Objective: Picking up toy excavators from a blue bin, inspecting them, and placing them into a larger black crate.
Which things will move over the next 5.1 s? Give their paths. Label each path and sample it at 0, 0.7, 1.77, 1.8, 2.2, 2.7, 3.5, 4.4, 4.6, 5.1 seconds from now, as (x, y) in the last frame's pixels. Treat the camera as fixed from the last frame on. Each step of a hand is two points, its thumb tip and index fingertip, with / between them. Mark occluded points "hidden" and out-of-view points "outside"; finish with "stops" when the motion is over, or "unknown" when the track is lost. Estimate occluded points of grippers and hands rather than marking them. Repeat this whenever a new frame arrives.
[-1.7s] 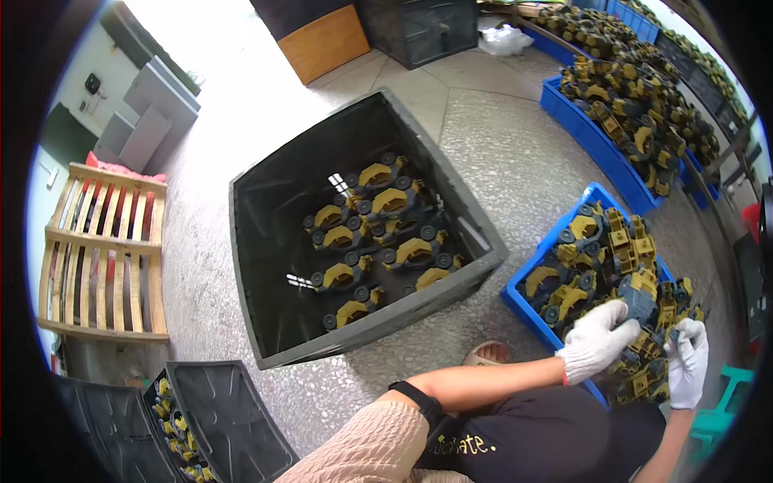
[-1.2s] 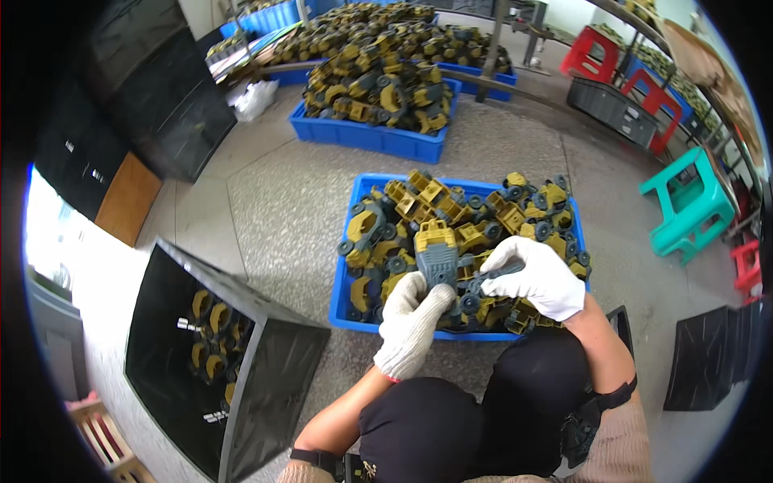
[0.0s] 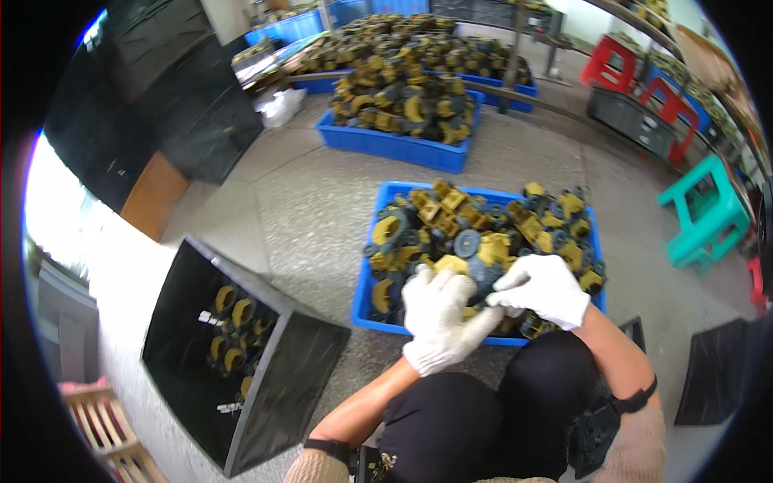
yellow and grey toy excavator: (476, 266) (455, 268) (225, 313) (237, 314) (272, 317) (268, 335) stops
yellow and grey toy excavator: hidden hidden hidden hidden (410, 298) (410, 298) (414, 279) (500, 246) (523, 280) (543, 282)
small grey plastic arm piece: (495, 297) (525, 267) (248, 314) (257, 316) hidden hidden hidden hidden hidden hidden
small grey plastic arm piece: hidden hidden hidden hidden hidden hidden hidden hidden (613, 344) (554, 312)
left hand: (492, 308)/(472, 296) (496, 301)/(476, 287) (242, 333)/(234, 327) (250, 336)/(242, 329) (294, 335)/(287, 328) (237, 295)/(226, 274) (436, 288)/(428, 288) (486, 294)/(477, 293) (512, 307)/(514, 298) (524, 315)/(519, 306)
right hand: (495, 300)/(500, 291) (521, 280)/(529, 269) (512, 290)/(510, 286) (515, 290)/(513, 287) (524, 292)/(524, 289) (500, 316)/(496, 311) (603, 362)/(601, 359) (609, 367)/(609, 367) (607, 346)/(606, 342) (542, 314)/(541, 308)

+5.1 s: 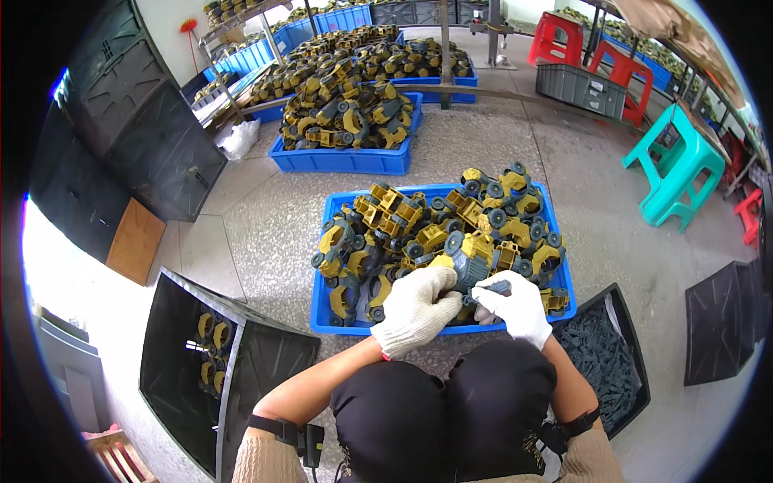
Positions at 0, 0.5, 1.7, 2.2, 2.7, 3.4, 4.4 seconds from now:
yellow and grey toy excavator: (465, 261) (468, 261) (463, 264) (465, 266) (446, 261) (190, 329) (259, 355)
small grey plastic arm piece: (490, 290) (494, 285) (482, 295) (484, 295) hidden hidden (282, 346)
left hand: (454, 297)/(450, 290) (483, 307)/(461, 287) (476, 309)/(458, 279) (479, 313)/(460, 286) (477, 298)/(457, 282) (200, 338)/(203, 337) (269, 366)/(267, 356)
right hand: (476, 294)/(477, 288) (480, 286)/(484, 285) (481, 294)/(482, 295) (484, 295)/(485, 295) (490, 276)/(491, 278) (501, 298)/(494, 303) (522, 286)/(511, 297)

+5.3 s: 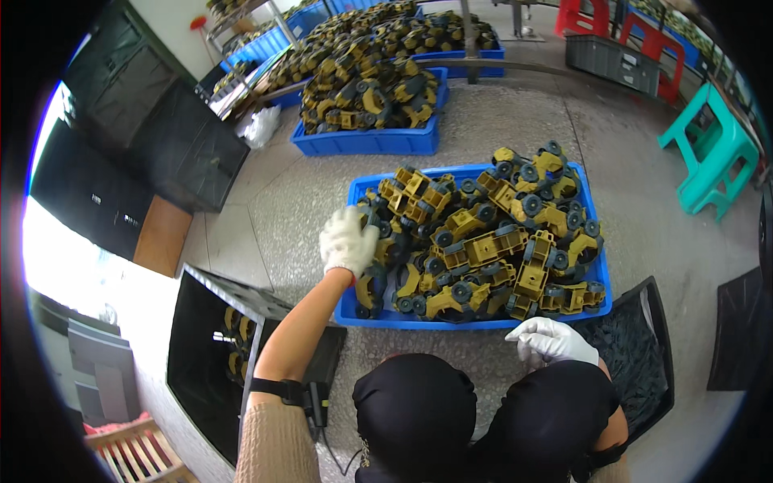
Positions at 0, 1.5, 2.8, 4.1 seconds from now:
yellow and grey toy excavator: (364, 222) (509, 271) (518, 258) (512, 253)
small grey plastic arm piece: hidden (609, 341) (551, 294) hidden
left hand: (371, 229)/(356, 215) (505, 277)/(502, 273) (512, 301)/(502, 290) (528, 309)/(519, 288)
right hand: (526, 336)/(511, 336) (610, 348)/(609, 340) (531, 300)/(536, 288) (551, 285)/(562, 289)

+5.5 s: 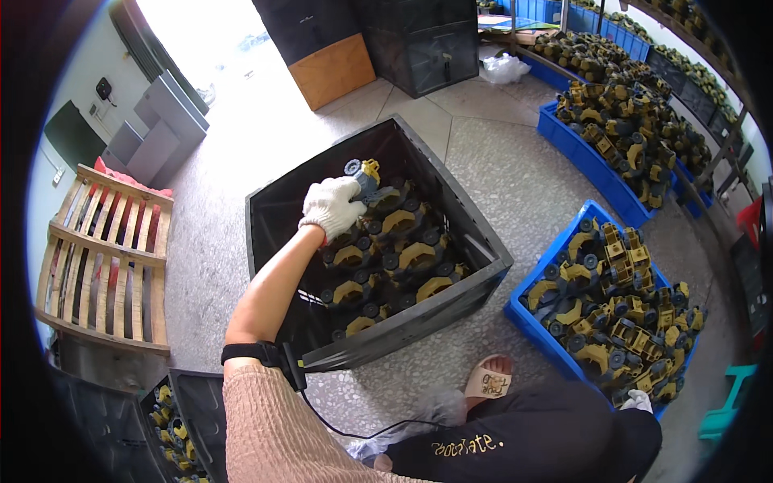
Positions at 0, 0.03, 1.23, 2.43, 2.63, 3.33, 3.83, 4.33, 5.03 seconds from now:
yellow and grey toy excavator: (356, 184) (351, 187) (334, 229) hidden hidden hidden hidden hidden hidden
yellow and grey toy excavator: (543, 293) (543, 293) (543, 293) (532, 267) (541, 272) (630, 338) (646, 378) (653, 372) (660, 358)
small grey plastic arm piece: hidden hidden hidden hidden hidden (610, 468) (642, 449) (642, 399) (647, 387)
left hand: (363, 210)/(352, 201) (358, 211)/(348, 202) (337, 243)/(332, 226) (539, 291)/(533, 290) (550, 273)/(546, 275) (629, 345)/(635, 340) (644, 397)/(643, 388) (636, 396)/(640, 379) (646, 398)/(649, 377)
right hand: (635, 395)/(631, 392) (635, 396)/(631, 393) (633, 405)/(628, 402) (625, 437)/(623, 431) (624, 472)/(625, 469) (608, 463)/(607, 469) (636, 449)/(643, 443) (638, 411)/(647, 400) (646, 398)/(651, 386)

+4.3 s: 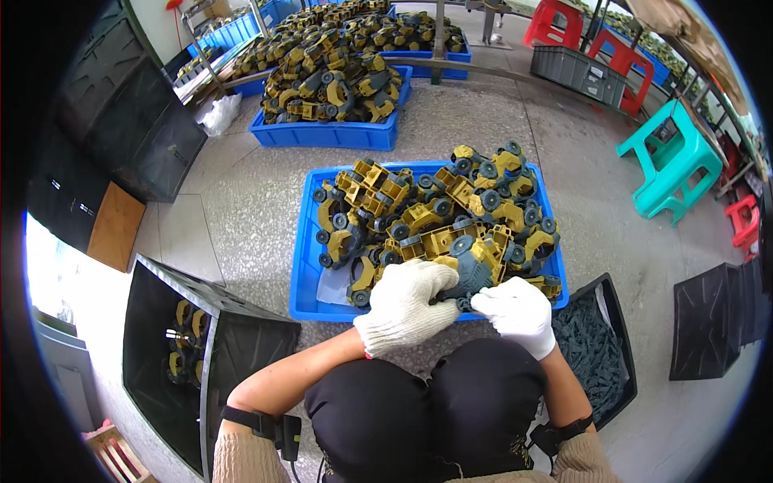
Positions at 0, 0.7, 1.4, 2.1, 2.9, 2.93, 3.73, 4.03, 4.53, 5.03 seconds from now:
yellow and grey toy excavator: (465, 266) (453, 249) (211, 183) (194, 378) hidden hidden hidden hidden hidden hidden
yellow and grey toy excavator: (341, 244) (341, 244) (341, 244) (341, 244) (341, 244) (341, 244) (350, 228) (333, 218) (347, 226) (493, 249)
small grey plastic arm piece: (473, 302) (468, 287) hidden hidden hidden hidden hidden hidden hidden hidden
small grey plastic arm piece: hidden hidden hidden hidden hidden hidden hidden hidden (576, 321) (537, 286)
left hand: (457, 308)/(450, 287) (471, 301)/(449, 283) (255, 243)/(234, 225) (212, 387)/(201, 386) (183, 360)/(174, 352) (173, 355)/(165, 349) (367, 249)/(355, 253) (325, 235)/(319, 234) (320, 244)/(328, 224) (484, 289)/(471, 286)
right hand: (486, 312)/(476, 300) (482, 294)/(470, 282) (464, 305)/(459, 289) (456, 299)/(456, 301) (446, 324)/(436, 323) (440, 328)/(431, 326) (479, 335)/(468, 323) (577, 328)/(575, 322) (574, 321)/(576, 322) (518, 303)/(517, 287)

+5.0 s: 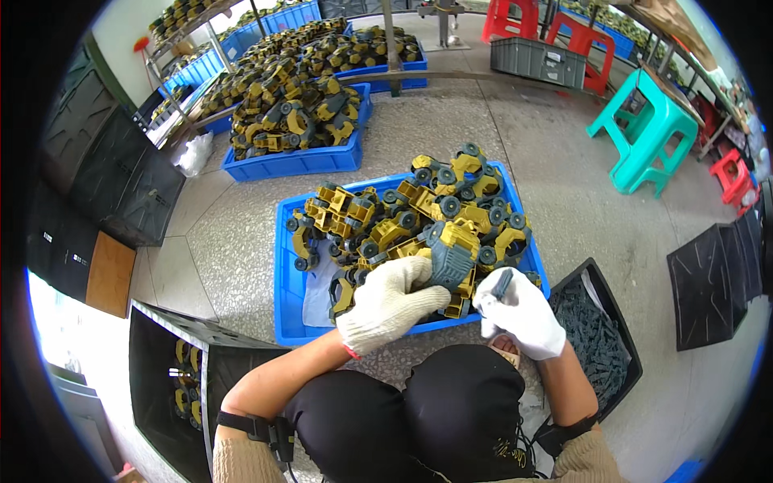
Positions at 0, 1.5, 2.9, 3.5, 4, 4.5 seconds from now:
yellow and grey toy excavator: (448, 257) (435, 256) (208, 426) (226, 428) hidden hidden
small grey plastic arm piece: (500, 286) (477, 286) hidden hidden hidden hidden
left hand: (446, 296)/(435, 295) (453, 312)/(432, 289) (219, 441)/(213, 437) (239, 436)/(231, 428) (189, 363)/(171, 342) (341, 284)/(327, 285)
right hand: (482, 306)/(481, 290) (458, 279)/(472, 279) (434, 294)/(437, 308) (408, 301)/(413, 321) (403, 321)/(398, 333) (438, 326)/(428, 330)

